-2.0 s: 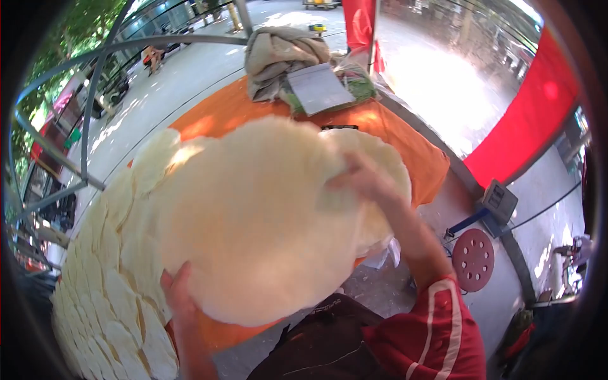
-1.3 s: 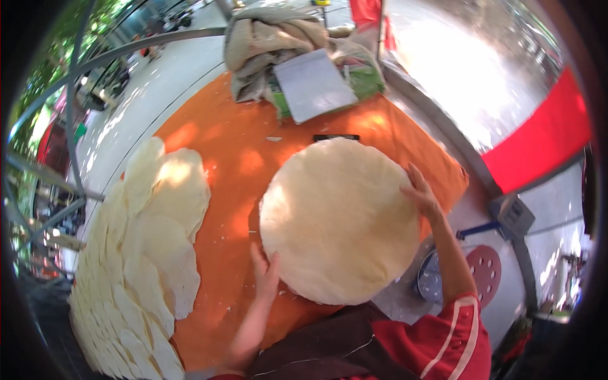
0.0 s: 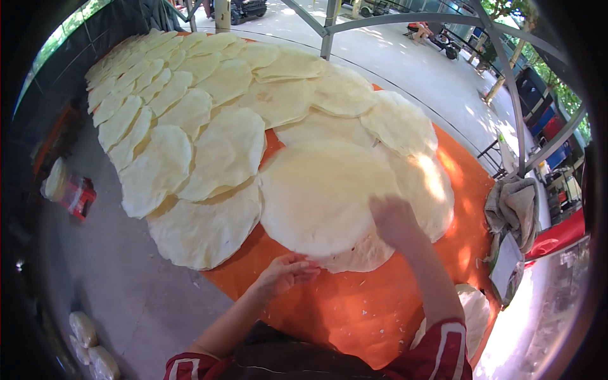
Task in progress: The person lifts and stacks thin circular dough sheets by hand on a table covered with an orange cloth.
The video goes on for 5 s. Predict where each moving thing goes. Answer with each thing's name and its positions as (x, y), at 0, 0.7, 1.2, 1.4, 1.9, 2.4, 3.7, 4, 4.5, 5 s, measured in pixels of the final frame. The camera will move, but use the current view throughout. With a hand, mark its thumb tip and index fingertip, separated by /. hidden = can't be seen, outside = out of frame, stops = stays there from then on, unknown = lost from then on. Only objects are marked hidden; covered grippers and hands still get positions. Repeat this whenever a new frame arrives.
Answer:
pale round dough sheets: (328, 198) (351, 198) (343, 205) (373, 190) (349, 201) (333, 198) (309, 247) (310, 250) (249, 229) (249, 229)
pale round dough sheets: (423, 190) (423, 190) (423, 190) (423, 190) (423, 190) (423, 190) (423, 190) (414, 190) (388, 247) (334, 254)
left hand: (303, 265)/(310, 257) (333, 248)/(327, 213) (316, 247)/(314, 232) (305, 241)/(310, 239) (291, 232)/(307, 231) (290, 227)/(283, 217) (257, 248)/(257, 240) (259, 254)/(242, 233) (349, 269)/(355, 254) (281, 256)/(290, 254)
right hand: (380, 217)/(372, 202) (346, 264)/(351, 240) (354, 244)/(357, 225) (447, 160)/(442, 156) (334, 255)/(327, 240) (390, 210)/(385, 194) (405, 243)/(408, 223) (416, 228)/(415, 220) (348, 285)/(367, 259) (457, 227)/(453, 207)

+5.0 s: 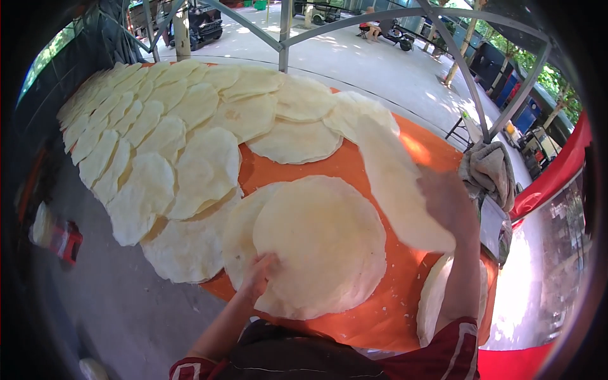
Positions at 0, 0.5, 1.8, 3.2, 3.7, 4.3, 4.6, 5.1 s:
pale round dough sheets: (321, 242) (305, 237) (323, 222) (456, 309) (444, 303) (462, 296) stops
pale round dough sheets: (295, 142) (295, 142) (295, 142) (295, 142) (295, 142) (295, 142) (298, 139) (293, 206)
pale round dough sheets: (356, 112) (356, 112) (356, 112) (356, 112) (356, 112) (356, 112) (364, 120) (346, 186)
left hand: (274, 255)/(281, 253) (272, 249)/(285, 249) (246, 214)/(252, 202) (428, 312)/(426, 287) (416, 294)/(413, 274) (287, 165)/(290, 168) (294, 156)/(296, 160) (313, 231)/(316, 222)
right hand: (424, 191)/(416, 175) (302, 282)/(309, 261) (377, 275)/(377, 253) (473, 328)/(477, 321) (465, 330)/(474, 320) (389, 192)/(390, 187) (363, 147)/(364, 141) (360, 231)/(357, 220)

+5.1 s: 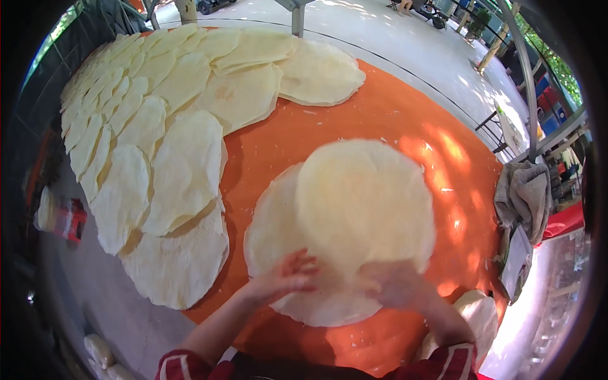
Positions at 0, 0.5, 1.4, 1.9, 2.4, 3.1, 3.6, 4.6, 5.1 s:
pale round dough sheets: (285, 245) (273, 251) (273, 251) hidden hidden hidden hidden hidden hidden
pale round dough sheets: (366, 211) (366, 222) (356, 223) (331, 241) (377, 218) (324, 257) (305, 268) stops
pale round dough sheets: (184, 172) (184, 172) (184, 172) (184, 172) (184, 172) (184, 172) (188, 166) (193, 232) (197, 248)
left hand: (309, 282)/(318, 258) (321, 257)/(324, 242) (260, 265)/(259, 249) (273, 291)/(285, 259) (264, 256)/(257, 241) (249, 282)/(245, 266) (168, 299)/(175, 290) (177, 272)/(181, 277) (181, 291)/(190, 288)
right hand: (374, 282)/(373, 265) (365, 261)/(365, 242) (350, 284)/(341, 253) (308, 291)/(316, 272) (340, 283)/(335, 257) (296, 307)/(299, 294) (199, 217)/(197, 214) (207, 233)/(207, 228) (174, 139)/(173, 126)

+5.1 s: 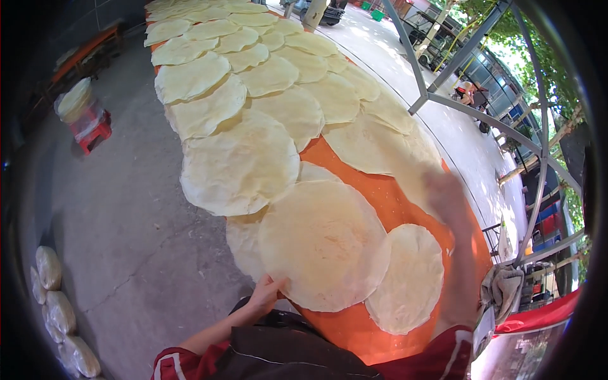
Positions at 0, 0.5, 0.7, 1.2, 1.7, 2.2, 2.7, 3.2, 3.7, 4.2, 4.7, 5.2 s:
pale round dough sheets: (323, 245) (326, 243) (332, 239) (299, 234) (300, 239) (305, 241) (339, 223) (314, 251) (448, 245) (431, 288) (427, 287) (470, 289)
pale round dough sheets: (244, 242) (244, 242) (265, 251) (247, 248) hidden hidden hidden hidden hidden hidden hidden hidden
left hand: (283, 276)/(290, 276) (281, 262)/(287, 260) (270, 256)/(262, 249) (267, 286)/(267, 264) (271, 274)/(269, 258) (262, 273)/(266, 272) (262, 280)/(275, 274) (259, 271)/(273, 263) (303, 239)/(326, 244) (366, 279)/(366, 278) (370, 283)/(368, 277) (387, 281)/(381, 268)
right hand: (428, 188)/(423, 177) (305, 294)/(304, 276) (334, 281)/(333, 269) (300, 280)/(298, 276) (280, 278)/(279, 273) (314, 262)/(315, 259) (327, 280)/(325, 276) (299, 297)/(301, 281) (478, 256)/(472, 256) (402, 302)/(404, 296) (375, 303)/(385, 292) (473, 298)/(472, 284)

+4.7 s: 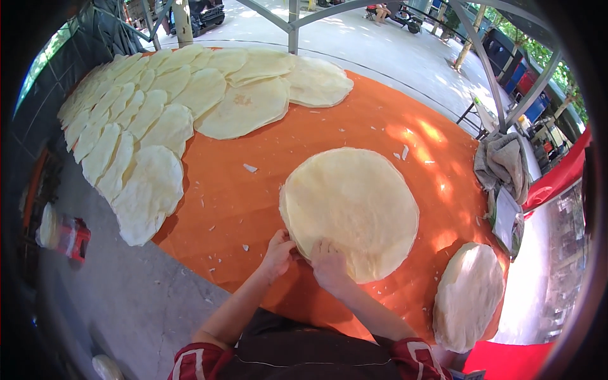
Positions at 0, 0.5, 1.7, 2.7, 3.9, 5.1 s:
pale round dough sheets: (350, 214) (382, 191) (345, 226) (263, 214) stops
pale round dough sheets: (149, 194) (149, 194) (149, 194) (180, 194) (166, 196) (194, 201)
left hand: (297, 239)/(296, 232) (302, 229)/(298, 217) (292, 239)/(281, 230) (142, 225)/(148, 208) (162, 229)/(168, 226) (163, 234)/(154, 225)
right hand: (316, 257)/(319, 240) (415, 200)/(406, 180) (404, 241)/(407, 229) (209, 242)/(198, 227) (189, 95)/(189, 97) (266, 127)/(265, 124)

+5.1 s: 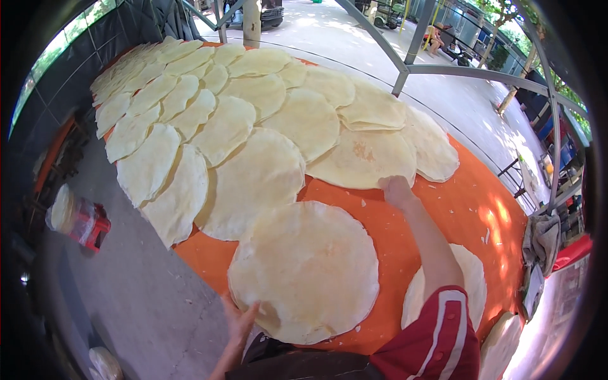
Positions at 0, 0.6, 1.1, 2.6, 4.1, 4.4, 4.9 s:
pale round dough sheets: (304, 272) (276, 271) (276, 271) hidden hidden hidden hidden
brown-spotted round dough sheets: (364, 157) (375, 247) (331, 267) (304, 268) (284, 307) hidden hidden
pale round dough sheets: (430, 145) (430, 145) (430, 145) (430, 145) (349, 236) (317, 248) (299, 261)
left hand: (255, 302)/(237, 287) (337, 273)/(339, 255) (269, 271)/(279, 269) (314, 280)/(309, 249) (291, 249)/(298, 244) (245, 292)/(250, 290) (261, 304)/(268, 299)
right hand: (385, 191)/(383, 187) (340, 290)/(350, 268) (445, 185)/(441, 186) (328, 342)/(325, 333) (448, 194)/(454, 201) (337, 293)/(332, 290) (301, 323)/(292, 310)

